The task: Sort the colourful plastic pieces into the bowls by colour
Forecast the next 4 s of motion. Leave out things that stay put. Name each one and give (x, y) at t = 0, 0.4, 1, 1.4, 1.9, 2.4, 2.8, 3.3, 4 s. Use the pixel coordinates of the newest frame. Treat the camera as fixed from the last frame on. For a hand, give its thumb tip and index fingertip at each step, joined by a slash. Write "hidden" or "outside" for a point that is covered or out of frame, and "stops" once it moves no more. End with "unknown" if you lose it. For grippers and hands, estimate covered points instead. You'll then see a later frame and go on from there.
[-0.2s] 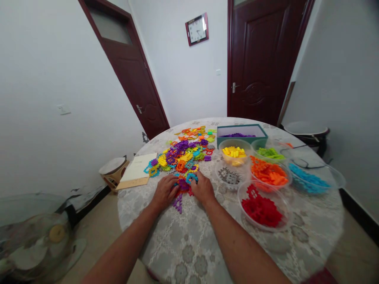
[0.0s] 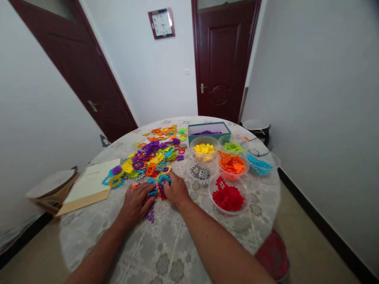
blue toothed ring piece: (163, 180) (172, 171) (183, 167) (262, 153) hidden hidden hidden hidden hidden
orange square grid piece: hidden (159, 192) (159, 192) (159, 192) (159, 192) (170, 193) (169, 204) (169, 206) (168, 197)
blue square grid piece: (153, 190) (157, 186) (159, 187) (157, 185) (156, 186) (159, 188) stops
left hand: (153, 197)/(157, 186) (162, 194)/(164, 185) (157, 194)/(158, 188) (154, 190)/(155, 187) (154, 190)/(155, 186) (155, 193)/(156, 189) (157, 196)/(157, 190) (157, 193)/(156, 188) (156, 192)/(155, 187)
right hand: (168, 183)/(166, 177) (174, 175)/(173, 167) (180, 174)/(185, 163) (259, 157)/(262, 149) (244, 161)/(240, 155) (171, 198)/(172, 185) (174, 193)/(174, 191) (169, 212)/(166, 204) (171, 194)/(170, 189)

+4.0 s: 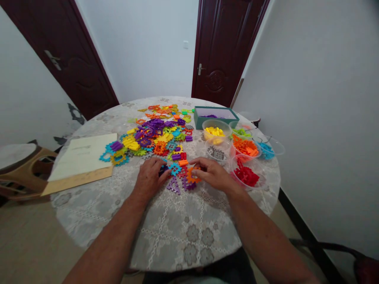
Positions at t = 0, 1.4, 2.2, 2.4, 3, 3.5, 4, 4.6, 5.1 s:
purple toothed flat piece: (189, 184) (183, 185) (196, 181) (194, 188) (195, 177) (194, 183) (188, 190) (193, 186) (194, 184)
left hand: (170, 170)/(168, 166) (172, 173)/(170, 158) (174, 178)/(174, 181) (173, 176)/(174, 178) (180, 184)/(177, 177) (176, 191)/(171, 175) (179, 193)/(177, 171) (163, 187)/(168, 171) (161, 183)/(164, 181)
right hand: (194, 172)/(191, 167) (189, 186)/(190, 178) (193, 179)/(189, 172) (190, 185)/(185, 177) (191, 178)/(189, 171) (191, 180)/(187, 176) (188, 185)/(183, 181) (190, 182)/(189, 180) (192, 180)/(190, 175)

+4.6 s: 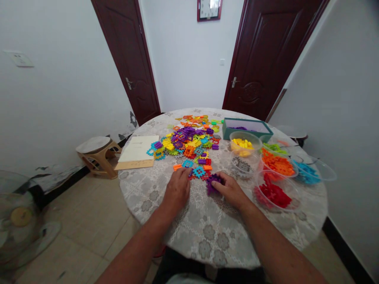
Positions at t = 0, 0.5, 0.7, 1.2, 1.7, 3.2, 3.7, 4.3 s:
small dark purple flat piece: hidden (189, 174) (189, 172) (203, 182) hidden hidden hidden hidden
blue square grid piece: (199, 171) (199, 171) (199, 171) (199, 171) (201, 172) (199, 164) (203, 167) (206, 175)
left hand: (188, 182)/(194, 170) (187, 178)/(189, 178) (186, 174)/(189, 174) (201, 177)/(202, 183) (203, 178)/(201, 169) (198, 171)/(198, 156) (201, 174)/(201, 158) (190, 169)/(188, 161)
right hand: (212, 184)/(211, 182) (213, 182)/(212, 178) (213, 181)/(211, 172) (211, 183)/(208, 174) (217, 177)/(215, 168) (231, 119)/(232, 114) (204, 166)/(201, 160) (206, 173)/(203, 166)

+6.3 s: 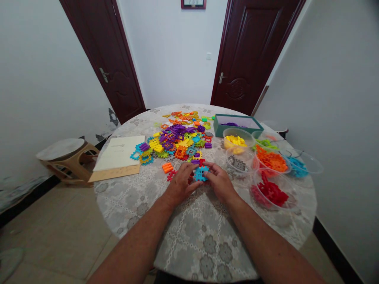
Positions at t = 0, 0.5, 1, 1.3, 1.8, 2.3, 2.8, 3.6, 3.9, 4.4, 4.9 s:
blue square grid piece: (201, 174) (202, 175) (202, 174) (205, 175) (235, 116) (231, 124) stops
red square toothed piece: (201, 178) (201, 178) (201, 178) (201, 178) (201, 178) (201, 178) (203, 178) (205, 172) (205, 178) (204, 187) (203, 184)
red-orange square frame piece: (185, 180) (185, 180) (185, 180) (185, 180) (185, 180) (185, 180) (185, 180) (185, 180) (185, 180) (198, 193) (199, 191)
red toothed lattice piece: (171, 176) (171, 176) (171, 176) (171, 176) (171, 176) (171, 176) (171, 176) (171, 176) (171, 176) (191, 187) (192, 185)
orange ridged block: (168, 167) (168, 167) (168, 167) (168, 167) (162, 163) (165, 167) (182, 173) (191, 173) (182, 168) stops
left hand: (201, 182)/(201, 167) (205, 186)/(201, 166) (203, 183)/(201, 167) (203, 185)/(201, 168) (173, 167)/(169, 159) (176, 172)/(172, 165) (183, 175)/(183, 172) (192, 176)/(194, 170) (182, 173)/(186, 166) (190, 191)/(195, 183) (192, 191)/(203, 175)
right hand: (204, 172)/(202, 164) (201, 175)/(201, 167) (201, 172)/(200, 168) (205, 177)/(202, 173) (231, 119)/(234, 113) (204, 158)/(201, 152) (202, 182)/(199, 171) (210, 170)/(204, 171) (207, 171)/(203, 171) (205, 190)/(203, 188) (204, 190)/(199, 184)

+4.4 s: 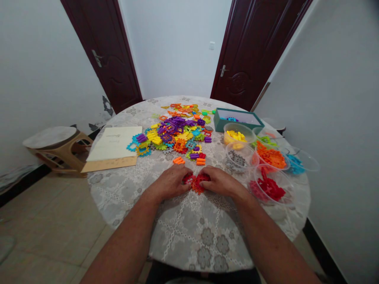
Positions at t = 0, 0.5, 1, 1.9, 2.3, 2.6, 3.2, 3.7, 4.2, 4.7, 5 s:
red square toothed piece: (203, 181) (202, 178) (208, 167) (270, 176) hidden hidden hidden hidden hidden hidden hidden
red-orange square frame piece: (197, 187) (199, 184) (213, 169) hidden hidden hidden hidden hidden hidden hidden hidden
red toothed lattice piece: (189, 181) (191, 179) (200, 170) hidden hidden hidden hidden hidden hidden hidden hidden
orange ridged block: (179, 161) (179, 161) hidden hidden hidden hidden hidden hidden (181, 163) (184, 159) (188, 160)
small orange ridged block: (201, 162) (201, 162) (201, 162) (201, 162) (201, 162) (201, 162) (201, 162) (201, 162) (198, 165) (196, 169) (196, 166)
small red ridged block: (203, 156) (203, 156) (203, 156) (203, 156) (203, 156) (203, 156) (203, 156) (203, 156) (195, 163) (193, 167) (193, 166)
left hand: (189, 185)/(193, 177) (191, 185)/(203, 169) (191, 164)/(190, 162) (186, 160)/(185, 160) (187, 161)/(185, 161) (187, 161)/(185, 160) (186, 161)/(184, 160) (181, 159)/(184, 156) (180, 166)/(182, 159) (185, 164)/(186, 153) (187, 166)/(190, 154)
right hand: (203, 184)/(202, 182) (203, 184)/(198, 178) (208, 173)/(203, 167) (276, 178)/(270, 172) (275, 174)/(268, 175) (278, 179)/(272, 175) (263, 190)/(260, 185) (209, 163)/(203, 158) (198, 168)/(194, 163) (198, 167)/(192, 166) (199, 163)/(196, 163)

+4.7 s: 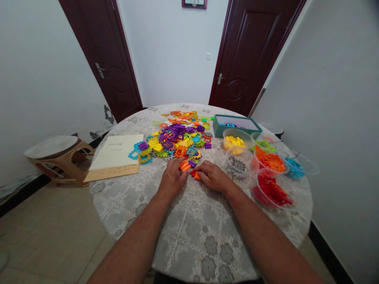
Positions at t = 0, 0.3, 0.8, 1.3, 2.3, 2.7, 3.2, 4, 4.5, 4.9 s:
orange ridged block: (185, 166) (189, 167) (192, 169) (212, 155) hidden hidden hidden hidden hidden hidden
small orange ridged block: (197, 176) (197, 172) (194, 172) (213, 159) hidden hidden hidden hidden hidden hidden
small red ridged block: (194, 174) (194, 173) (195, 172) (196, 171) (195, 173) (196, 173) (199, 181) (277, 184) hidden hidden
left hand: (186, 171)/(186, 160) (188, 172)/(191, 160) (193, 174)/(194, 160) (194, 174)/(194, 160) (192, 178)/(196, 171) (194, 180)/(197, 173) (193, 181)/(196, 182) (187, 175)/(192, 173) (188, 175)/(192, 164) (188, 177)/(193, 163)
right hand: (200, 173)/(193, 172) (200, 169)/(197, 170) (195, 167)/(194, 165) (212, 161)/(212, 150) (261, 151)/(261, 151) (253, 154)/(250, 153) (203, 184)/(201, 181) (268, 188)/(272, 182) (227, 192)/(223, 182) (197, 174)/(194, 168)

